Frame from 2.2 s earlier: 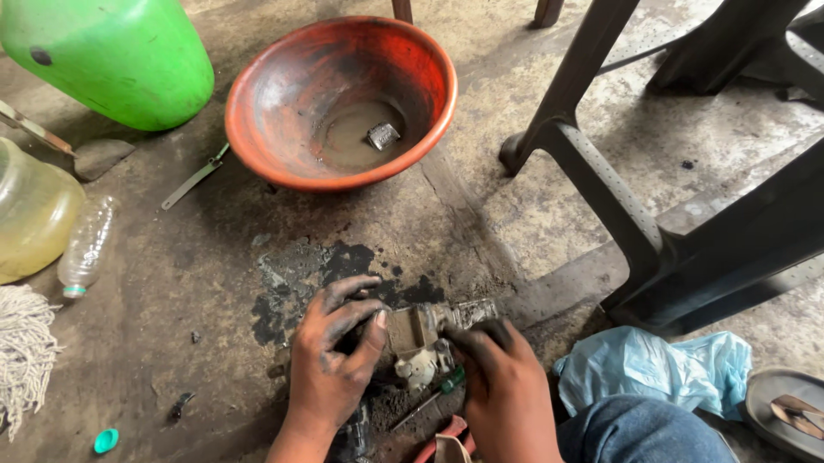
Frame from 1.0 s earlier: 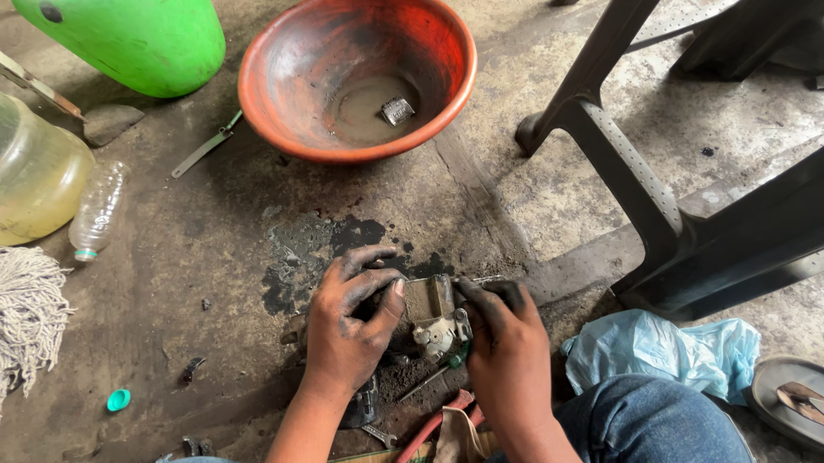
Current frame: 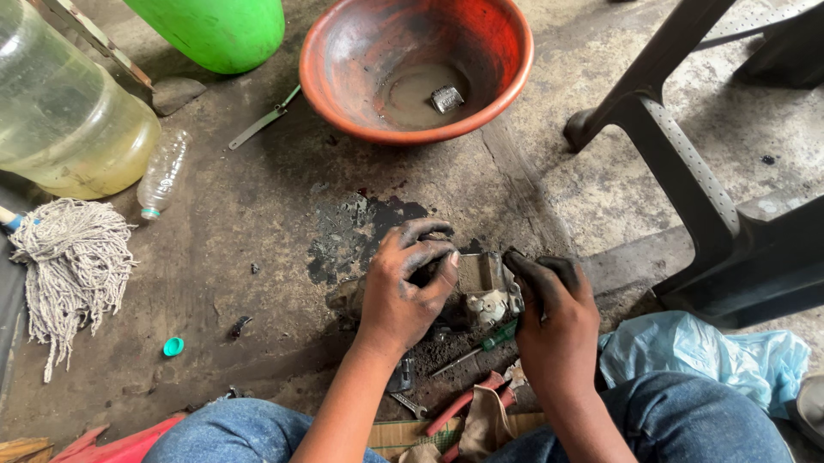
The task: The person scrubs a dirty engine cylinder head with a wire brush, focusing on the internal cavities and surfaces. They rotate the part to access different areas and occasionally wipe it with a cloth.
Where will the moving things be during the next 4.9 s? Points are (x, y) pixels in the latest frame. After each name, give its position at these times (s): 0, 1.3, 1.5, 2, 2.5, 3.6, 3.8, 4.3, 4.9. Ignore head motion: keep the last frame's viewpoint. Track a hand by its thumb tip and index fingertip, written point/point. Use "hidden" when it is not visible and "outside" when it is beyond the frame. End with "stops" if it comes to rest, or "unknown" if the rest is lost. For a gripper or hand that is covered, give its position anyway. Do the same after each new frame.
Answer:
small dark wire brush: (518, 265) (531, 285) (523, 258) (526, 263) (530, 286) (528, 260) (522, 262) (514, 268) (553, 276)
right hand: (527, 286)/(521, 253) (539, 290)/(533, 274) (531, 264)/(527, 248) (536, 271)/(522, 252) (534, 299)/(522, 283) (543, 268)/(525, 254) (539, 278)/(518, 253) (536, 287)/(514, 261) (550, 285)/(535, 277)

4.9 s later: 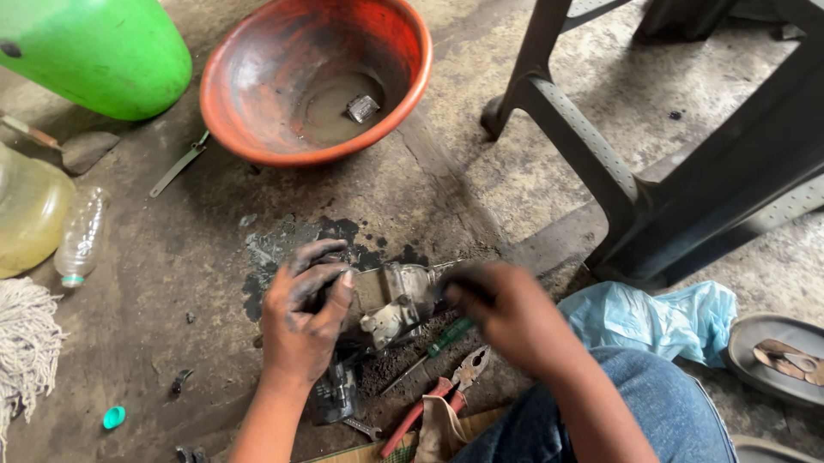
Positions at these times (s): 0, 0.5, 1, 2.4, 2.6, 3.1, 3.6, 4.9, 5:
greasy metal engine cylinder head: (362, 316) (354, 314) (340, 325) (339, 326) (341, 327) (342, 329) (331, 353) (312, 357) (312, 357)
small dark wire brush: (451, 286) (413, 274) (416, 287) (429, 254) (418, 265) (476, 247) (456, 262) (456, 287) (473, 277)
left hand: (349, 276)/(349, 271) (351, 276)/(350, 272) (345, 282)/(346, 272) (345, 284)/(348, 275) (346, 284)/(348, 273) (336, 273)/(344, 285) (337, 277)/(342, 276) (254, 239)/(282, 253) (259, 262)/(266, 269)
right hand: (447, 295)/(436, 289) (427, 283)/(401, 264) (435, 292)/(410, 274) (438, 258)/(427, 250) (434, 271)/(418, 258) (474, 249)/(479, 235) (454, 261)/(458, 250) (418, 299)/(460, 276) (460, 274)/(471, 268)

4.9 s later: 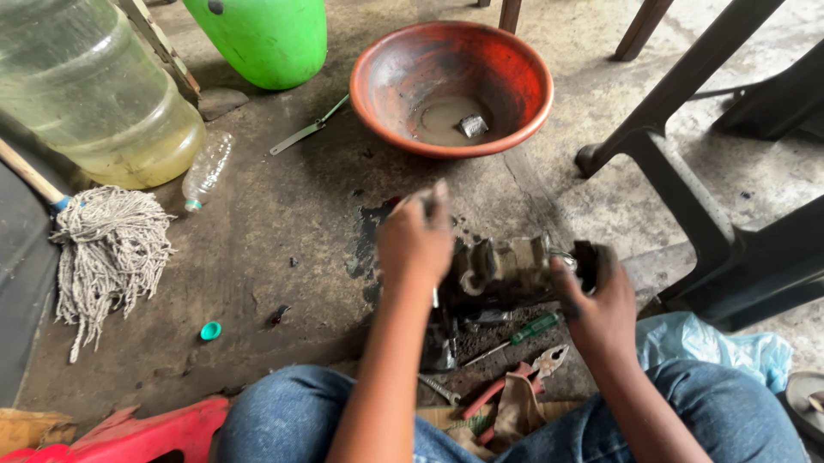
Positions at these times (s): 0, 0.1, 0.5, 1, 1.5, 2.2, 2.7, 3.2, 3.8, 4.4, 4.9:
greasy metal engine cylinder head: (492, 275) (492, 275) (483, 280) (475, 271) (480, 268) (487, 268) (484, 266) (486, 267) (482, 263) stops
small dark wire brush: (586, 261) (592, 261) (578, 285) (579, 257) (599, 240) (584, 237) (551, 239) (555, 235) (552, 239) (551, 232) (545, 236)
left hand: (440, 186)/(434, 209) (424, 209)/(408, 222) (430, 278)/(425, 260) (434, 281)/(426, 259) (428, 281)/(413, 251) (427, 283)/(418, 262) (423, 284)/(413, 270) (428, 285)/(419, 257) (425, 284)/(418, 260) stops
right hand: (559, 262)/(581, 258) (590, 252)/(583, 257) (573, 269)/(568, 288) (586, 242)/(563, 246) (601, 240)/(600, 244) (584, 239)/(584, 239) (564, 241)/(558, 232) (557, 249)/(550, 230) (555, 246)/(551, 233) (559, 240)/(561, 226) (557, 239)/(550, 238)

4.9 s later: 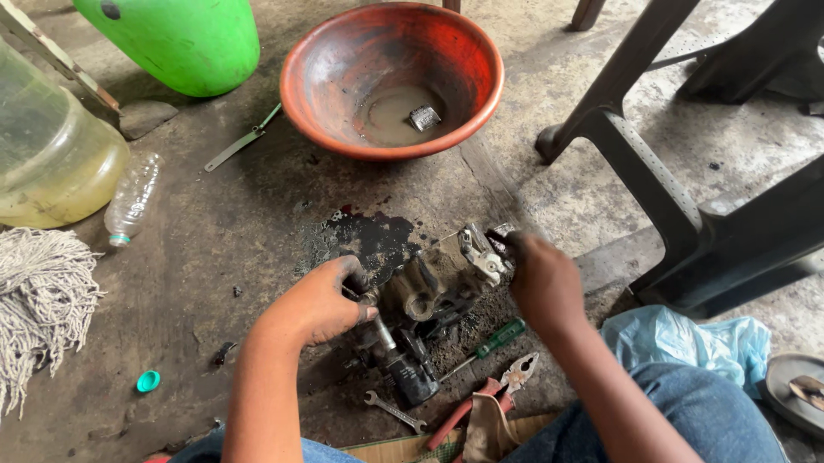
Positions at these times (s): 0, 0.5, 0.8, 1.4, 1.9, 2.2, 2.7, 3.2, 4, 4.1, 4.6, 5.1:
small dark wire brush: (505, 239) (523, 228) (519, 222) (492, 230) (507, 259) (500, 260) (507, 253) (507, 252) (505, 242) (500, 245) (552, 201) (483, 285)
right hand: (518, 242)/(511, 241) (526, 232)/(521, 232) (523, 231)/(517, 233) (504, 232)/(500, 233) (522, 252)/(516, 254) (512, 251)/(513, 264) (507, 238)/(508, 253) (504, 239)/(505, 252) (503, 227)/(507, 246) (503, 232)/(511, 249) (561, 210)/(563, 211) (479, 294)/(503, 303)

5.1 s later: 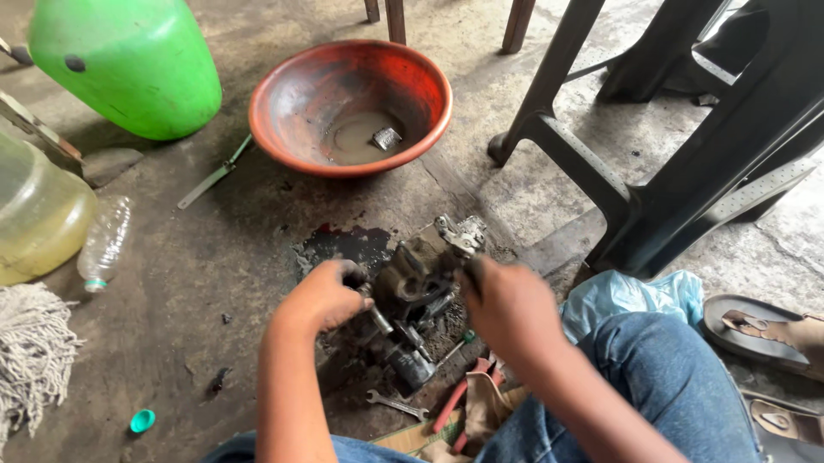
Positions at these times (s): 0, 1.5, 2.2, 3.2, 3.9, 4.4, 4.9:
small dark wire brush: (463, 266) (467, 289) (470, 273) (470, 282) (485, 269) (473, 277) (466, 297)
right hand: (462, 274)/(482, 280) (472, 298)/(480, 285) (470, 287)/(480, 291) (475, 279)/(488, 302) (487, 267)/(493, 291) (481, 274)/(481, 298) (478, 275)/(469, 297)

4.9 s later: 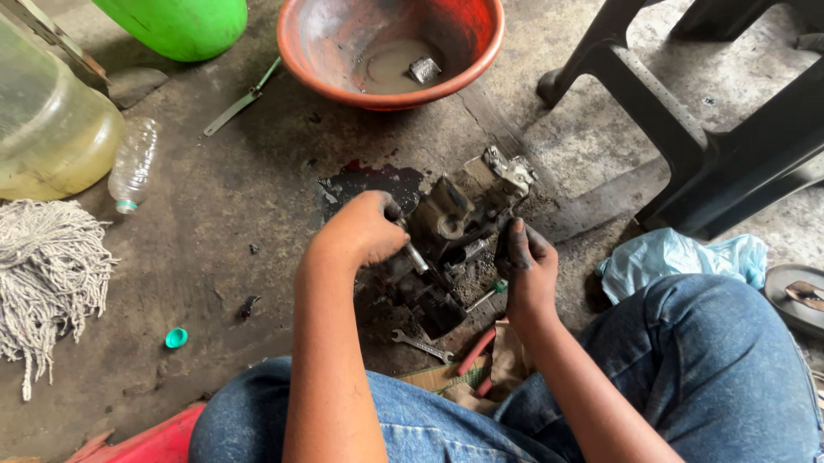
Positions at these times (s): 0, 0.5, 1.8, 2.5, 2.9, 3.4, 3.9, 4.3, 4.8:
small dark wire brush: (505, 244) (512, 236) (530, 211) (543, 212) (548, 198) (496, 229) (483, 216) (476, 210) (489, 211)
left hand: (397, 238)/(397, 225) (390, 240)/(394, 225) (394, 241)/(393, 222) (393, 240)/(392, 220) (396, 241)/(393, 219) (391, 242)/(390, 218) (384, 242)/(393, 212) (389, 252)/(407, 210) (406, 249)/(419, 215)
right hand: (521, 221)/(508, 244) (527, 218)/(516, 245) (534, 209)/(537, 234) (549, 205)/(533, 221) (560, 196)/(540, 213) (508, 236)/(501, 257) (484, 234)/(488, 211) (480, 234)/(477, 205) (492, 234)/(484, 204)

